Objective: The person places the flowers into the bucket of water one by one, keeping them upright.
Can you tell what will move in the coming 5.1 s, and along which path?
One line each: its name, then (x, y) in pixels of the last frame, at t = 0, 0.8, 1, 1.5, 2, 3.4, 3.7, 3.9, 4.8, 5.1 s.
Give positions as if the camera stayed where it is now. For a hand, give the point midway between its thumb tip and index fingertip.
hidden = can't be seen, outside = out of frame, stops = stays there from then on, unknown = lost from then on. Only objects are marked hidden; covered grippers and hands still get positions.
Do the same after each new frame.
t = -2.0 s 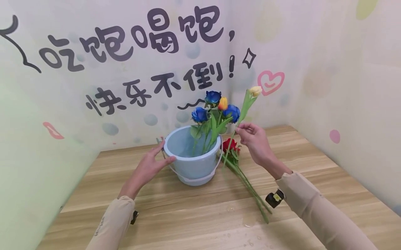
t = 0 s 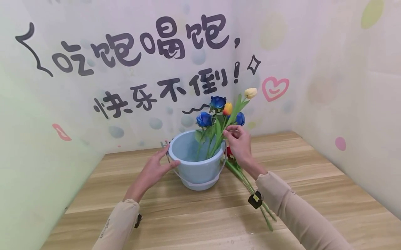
pale yellow tulip: (232, 118) (227, 119) (224, 120) (224, 125) stops
right hand: (224, 130) (219, 136) (217, 140) (223, 144) (246, 162) (247, 181) (246, 181) (246, 181) (247, 177) (247, 172)

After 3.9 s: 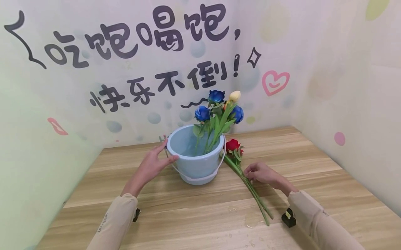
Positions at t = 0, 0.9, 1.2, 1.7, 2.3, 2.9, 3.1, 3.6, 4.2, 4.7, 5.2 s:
red rose: (244, 174) (246, 172) (245, 168) (245, 159) (248, 146) (246, 129) (244, 121) (239, 112) (227, 116) (225, 118) (223, 120)
right hand: (245, 176) (246, 172) (246, 168) (246, 161) (247, 150) (244, 133) (242, 124) (238, 113) (223, 124) (220, 128) (217, 131)

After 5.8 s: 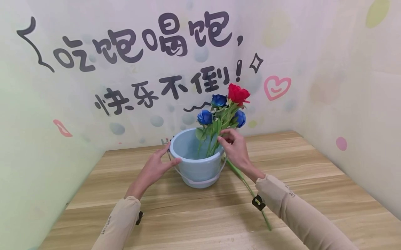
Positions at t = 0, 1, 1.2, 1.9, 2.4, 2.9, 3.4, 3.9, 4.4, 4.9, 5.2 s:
white tulip: (244, 181) (244, 181) (244, 181) (244, 181) (244, 181) (245, 181) (245, 181) (245, 181) (249, 181) (255, 178) (258, 171)
right hand: (218, 136) (239, 154) (243, 160) (250, 183) (248, 184) (248, 185) (248, 185) (246, 184) (247, 182) (253, 177) (257, 172)

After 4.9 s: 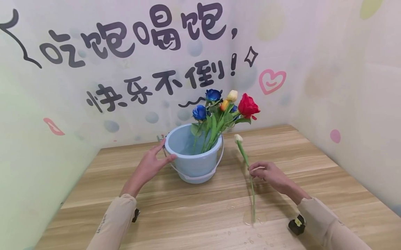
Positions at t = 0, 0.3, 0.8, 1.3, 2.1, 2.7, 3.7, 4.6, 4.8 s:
white tulip: (250, 173) (253, 167) (260, 154) (266, 145) (254, 130) (241, 123) (235, 115) (221, 122) (219, 123)
right hand: (249, 172) (253, 167) (259, 156) (263, 146) (252, 134) (238, 126) (232, 119) (217, 128) (215, 129)

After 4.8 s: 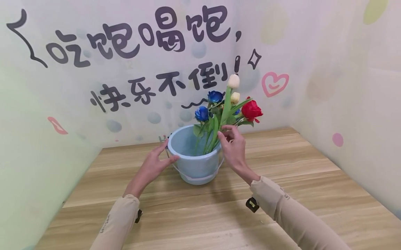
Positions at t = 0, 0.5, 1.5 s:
white tulip: (222, 125) (221, 127) (215, 130)
right hand: (218, 131) (218, 132) (221, 139)

